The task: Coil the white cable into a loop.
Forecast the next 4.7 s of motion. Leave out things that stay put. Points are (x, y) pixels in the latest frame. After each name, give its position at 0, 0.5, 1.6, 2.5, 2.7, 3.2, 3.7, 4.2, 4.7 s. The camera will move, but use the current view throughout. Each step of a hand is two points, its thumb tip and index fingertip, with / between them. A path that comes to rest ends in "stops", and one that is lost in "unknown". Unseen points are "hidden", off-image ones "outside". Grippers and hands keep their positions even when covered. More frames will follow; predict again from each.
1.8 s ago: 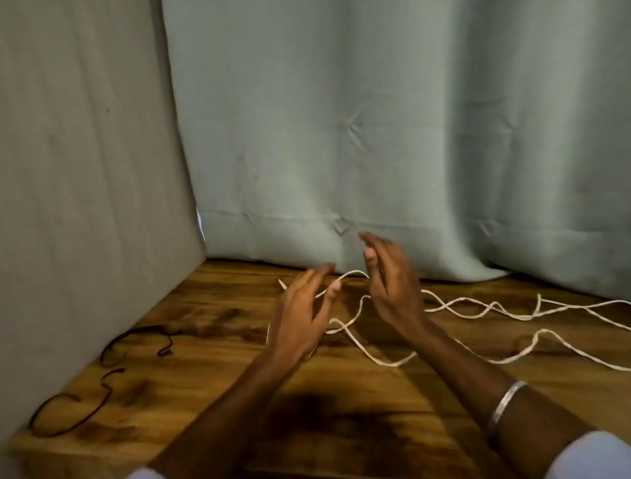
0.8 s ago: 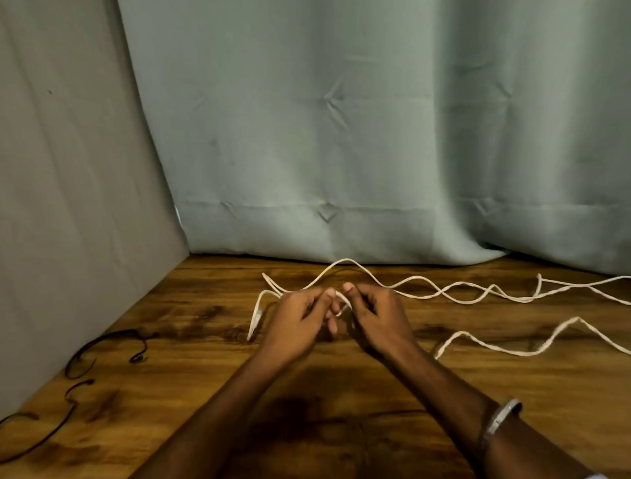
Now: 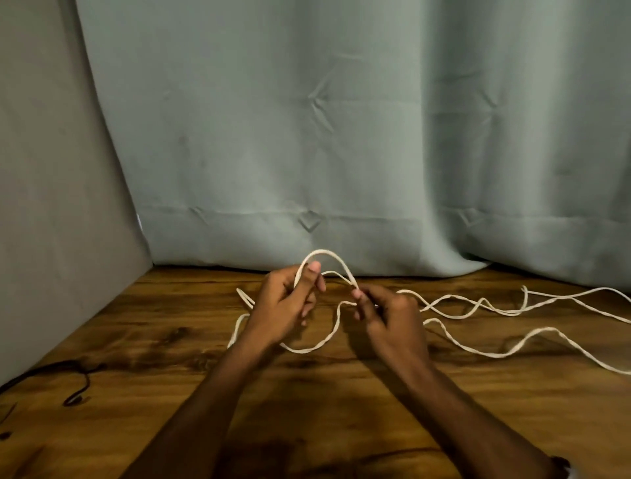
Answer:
white cable: (330, 254) (311, 260) (338, 316) (287, 286) (299, 290) (336, 324) (341, 328) (340, 302) (333, 288)
left hand: (315, 262)/(322, 290) (273, 247)/(292, 253) (337, 275)/(339, 309) (266, 253)/(277, 267) (289, 259)/(296, 275) (341, 290)/(352, 307) (349, 291)/(352, 299) (343, 275)/(349, 286) (316, 255)/(320, 280)
right hand: (358, 288)/(351, 295) (346, 307)/(333, 290) (353, 285)/(352, 281) (334, 329)/(319, 305) (348, 326)/(318, 312) (333, 313)/(347, 295) (347, 292)/(348, 280) (355, 280)/(350, 276) (345, 292)/(350, 273)

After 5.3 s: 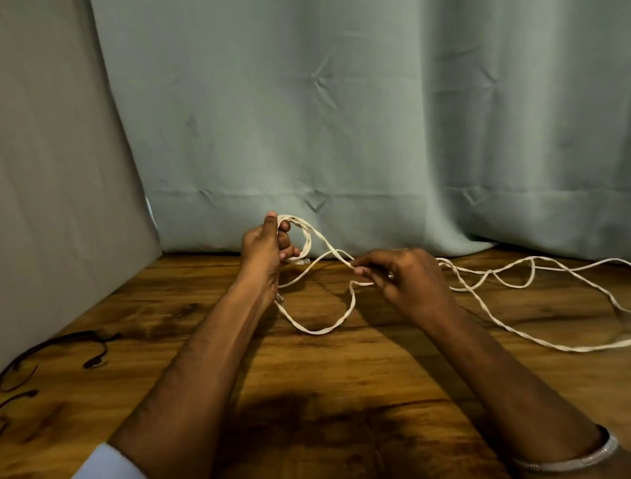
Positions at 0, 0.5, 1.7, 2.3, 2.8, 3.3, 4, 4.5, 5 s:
white cable: (298, 237) (328, 244) (366, 266) (360, 271) (321, 233) (295, 229) (366, 283) (358, 275) (326, 253)
left hand: (272, 213)/(291, 227) (317, 221)/(329, 248) (356, 242)/(366, 248) (347, 252)/(362, 261) (300, 215)/(308, 222) (279, 215)/(289, 226) (355, 239)/(365, 263) (342, 233)/(348, 265) (320, 225)/(322, 245)
right hand: (356, 269)/(351, 260) (353, 289)/(330, 281) (373, 244)/(371, 239) (367, 244)/(366, 239) (353, 265)/(352, 234) (359, 286)/(336, 275) (360, 248)/(358, 254) (366, 251)/(348, 261) (342, 279)/(344, 236)

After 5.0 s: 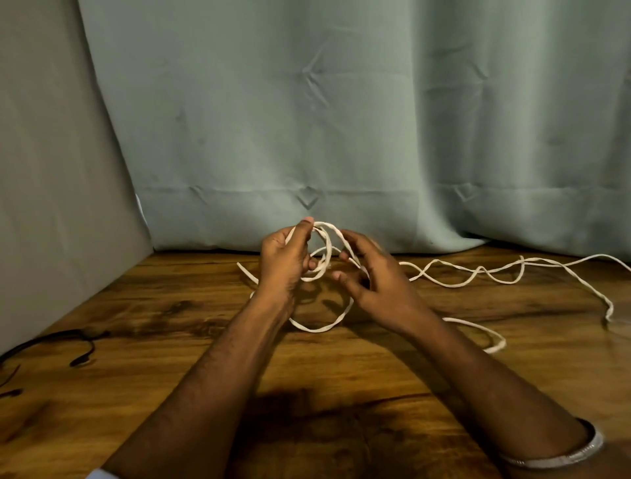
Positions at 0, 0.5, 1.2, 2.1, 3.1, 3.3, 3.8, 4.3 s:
white cable: (317, 249) (283, 244) (336, 263) (360, 274) (345, 262) (343, 264) (346, 274) (332, 265)
left hand: (312, 220)/(313, 241) (270, 214)/(276, 234) (330, 234)/(346, 253) (355, 257)/(354, 254) (342, 240)/(347, 241) (335, 238)/(338, 240) (343, 243)/(358, 254) (318, 236)/(324, 255)
right hand: (334, 275)/(335, 232) (360, 279)/(341, 254) (339, 269)/(329, 270) (363, 245)/(363, 240) (345, 244)/(335, 240) (348, 248)/(338, 240) (353, 245)/(338, 250) (345, 252)/(332, 233)

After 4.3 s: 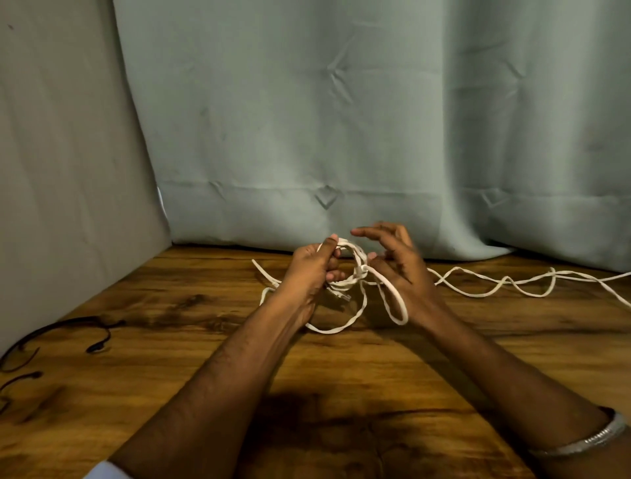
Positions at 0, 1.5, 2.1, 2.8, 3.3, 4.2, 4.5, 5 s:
white cable: (350, 267) (348, 270) (357, 282) (367, 281) (365, 280) (352, 275) (361, 272) (361, 276)
left hand: (337, 236)/(342, 256) (332, 236)/(342, 258) (363, 244)/(368, 267) (370, 242)/(361, 265) (367, 243)/(365, 270) (348, 239)/(343, 243) (353, 255)/(353, 248) (352, 261)/(345, 261)
right hand: (365, 254)/(351, 234) (368, 261)/(374, 264) (363, 253)/(347, 255) (379, 238)/(367, 236) (396, 226)/(379, 233) (356, 257)/(350, 270) (366, 251)/(362, 273) (367, 256)/(369, 275)

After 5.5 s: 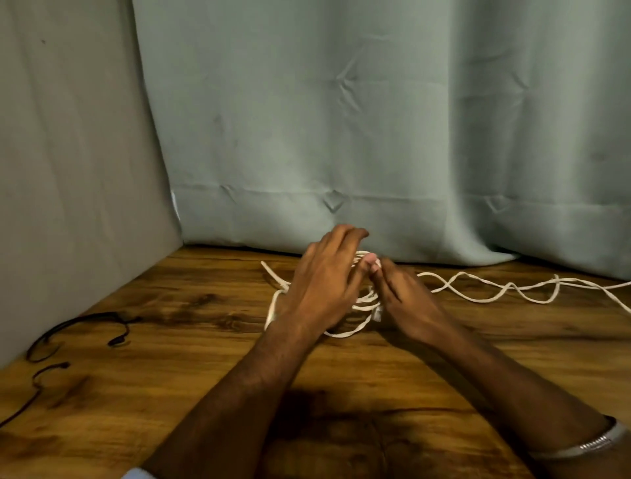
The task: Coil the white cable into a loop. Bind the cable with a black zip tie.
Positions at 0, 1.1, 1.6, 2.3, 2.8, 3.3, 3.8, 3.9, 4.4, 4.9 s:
white cable: (366, 286) (348, 285) (339, 286) (367, 259) (376, 265) (377, 261) (359, 268) (357, 267) (354, 272) (355, 283)
black zip tie: (32, 398) (2, 409) (47, 415) (389, 332) (393, 313) (390, 315) (366, 327) (366, 328) (360, 324) (356, 326)
left hand: (373, 251)/(369, 233) outside (35, 371)/(46, 353) (391, 281)/(378, 273) (378, 288)/(377, 270) (386, 283)/(372, 265) (366, 270)/(340, 263) (365, 268)/(342, 265) (359, 260)/(340, 262) (356, 260)/(337, 263)
right hand: (367, 263)/(367, 280) (361, 265)/(363, 280) (351, 271)/(353, 286) (376, 265)/(366, 272) (386, 266)/(383, 278) (391, 260)/(385, 273) (370, 271)/(377, 282) (368, 271)/(375, 281) (362, 271)/(365, 276) (360, 274)/(355, 250)

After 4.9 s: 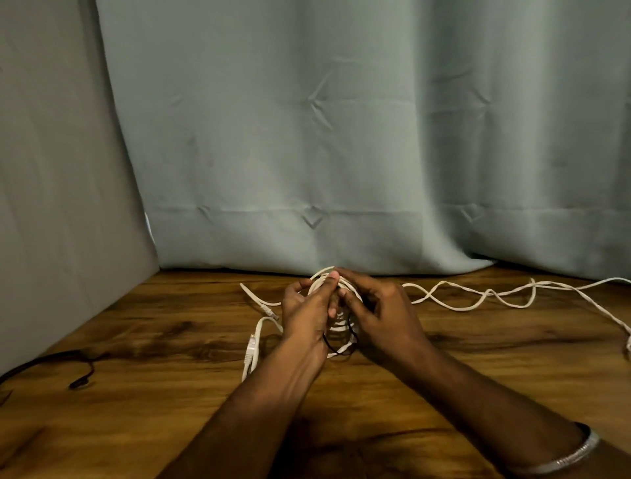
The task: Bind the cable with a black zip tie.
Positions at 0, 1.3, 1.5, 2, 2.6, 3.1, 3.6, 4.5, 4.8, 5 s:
white cable: (337, 298) (345, 318) (342, 320) (341, 327) (379, 282) (380, 284) (386, 281) (362, 297) (355, 296) (353, 297)
black zip tie: (335, 348) (346, 315) (343, 315) (342, 313) (372, 280) (367, 295) (374, 277) (344, 287) (350, 298) (346, 300)
left hand: (337, 274)/(318, 279) (341, 275)/(342, 272) (338, 280)/(339, 279) (330, 276)/(331, 279) (354, 289)/(345, 284) (342, 289)/(345, 278) (345, 299)/(345, 290) (303, 258)/(291, 227) (325, 265)/(314, 246) (326, 262)/(318, 253)
right hand: (342, 288)/(336, 264) (351, 290)/(339, 267) (348, 294)/(335, 273) (342, 297)/(329, 273) (390, 271)/(380, 263) (392, 272)/(383, 264) (398, 272)/(391, 262) (373, 278)/(369, 263) (366, 278)/(362, 258) (363, 276)/(359, 257)

